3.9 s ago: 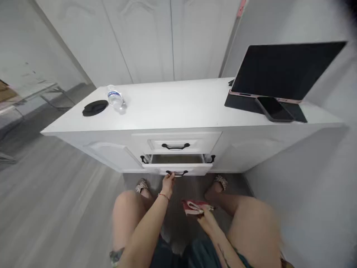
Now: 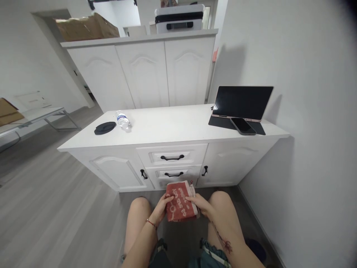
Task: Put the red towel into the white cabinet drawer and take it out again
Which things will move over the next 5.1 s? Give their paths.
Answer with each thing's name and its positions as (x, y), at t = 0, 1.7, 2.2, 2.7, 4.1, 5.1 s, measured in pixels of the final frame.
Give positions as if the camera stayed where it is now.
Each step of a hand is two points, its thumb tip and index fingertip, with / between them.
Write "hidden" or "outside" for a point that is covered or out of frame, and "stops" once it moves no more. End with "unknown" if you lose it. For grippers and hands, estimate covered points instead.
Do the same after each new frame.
red towel with white lettering: (181, 201) (195, 195) (205, 185) (218, 172) hidden (166, 157)
white drawer with black handle: (172, 155) (173, 160) (173, 170) (173, 179) (175, 198) (175, 197)
left hand: (175, 198)/(173, 194) (170, 164)/(167, 168) (169, 174)/(166, 178) (167, 186)/(166, 189) (167, 204)/(168, 205) (167, 204)/(168, 207)
right hand: (192, 189)/(191, 189) (205, 198)/(202, 194) unknown

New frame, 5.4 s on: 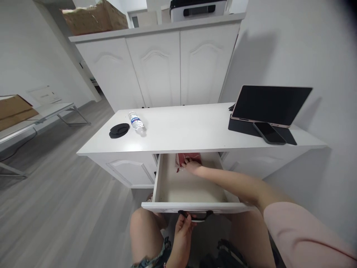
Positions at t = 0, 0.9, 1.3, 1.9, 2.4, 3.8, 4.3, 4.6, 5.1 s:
red towel with white lettering: (188, 159) (204, 171) (203, 186) (190, 184) (189, 168) (209, 175) (176, 175) (164, 178) (177, 180)
white drawer with black handle: (196, 207) (196, 207) (196, 207) (195, 207) (195, 206) (193, 180) stops
left hand: (190, 216)/(189, 216) (190, 216)/(189, 217) (190, 216)/(189, 216) (189, 216)/(190, 216) (190, 215)/(190, 218) (187, 186)/(187, 188) unknown
right hand: (189, 167)/(182, 165) (207, 183)/(198, 179) (205, 200)/(196, 201) (189, 196)/(180, 196) (186, 174)/(182, 171) (203, 189)/(198, 181) (173, 190)/(165, 187) (161, 192)/(157, 190) (177, 194)/(169, 194)

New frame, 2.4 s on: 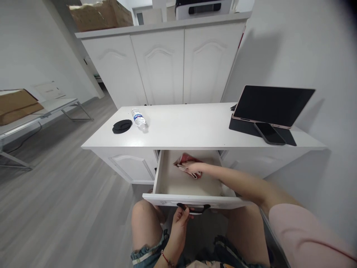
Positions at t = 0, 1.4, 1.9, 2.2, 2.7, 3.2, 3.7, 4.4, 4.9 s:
red towel with white lettering: (189, 165) (208, 171) (176, 170) (164, 173) (177, 175) (197, 176) (214, 178) (211, 185) (201, 183)
white drawer with black handle: (194, 200) (192, 176) stops
left hand: (188, 209)/(188, 211) (187, 182)/(186, 183) unknown
right hand: (186, 170)/(182, 167) (201, 185)/(197, 177) (173, 184)/(165, 181) (162, 186)/(157, 184) (177, 189)/(169, 188) (195, 188)/(188, 184) (215, 189)/(205, 184) (206, 185)/(209, 179) unknown

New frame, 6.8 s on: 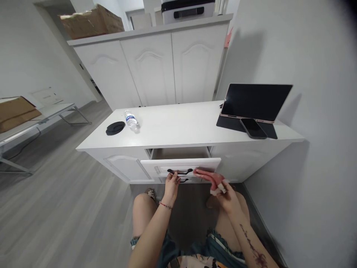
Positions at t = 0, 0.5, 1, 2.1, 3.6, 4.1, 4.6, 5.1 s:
red towel with white lettering: (211, 179) hidden hidden (196, 218) (198, 182) (204, 182) (212, 182) (201, 185)
white drawer with black handle: (180, 167) (179, 156) stops
white drawer with black handle: (181, 179) (181, 179) (181, 179) (181, 179) (182, 173) (182, 185) (181, 199) (179, 205)
left hand: (177, 172)/(175, 174) (177, 159)/(174, 164) (180, 166)/(178, 168) (184, 233)/(183, 218) (179, 176)/(179, 176) (180, 187)/(179, 188) (180, 200)/(179, 201) (180, 209)/(181, 207)

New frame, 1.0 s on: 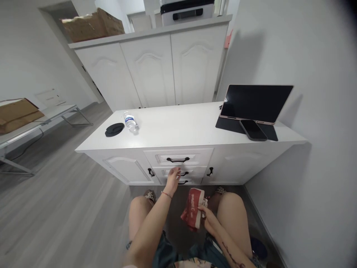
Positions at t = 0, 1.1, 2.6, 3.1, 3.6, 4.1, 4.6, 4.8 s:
red towel with white lettering: hidden (194, 221) (197, 184) (203, 184) (210, 185) (200, 188) (172, 191) (169, 192)
white drawer with black handle: (181, 172) (181, 172) (180, 175) (180, 188) (178, 202) (175, 208) (171, 206) (170, 205)
left hand: (178, 168)/(177, 170) (182, 237)/(181, 222) (178, 178)/(178, 178) (179, 190)/(178, 190) (178, 203)/(178, 203) (178, 211)/(179, 209) stops

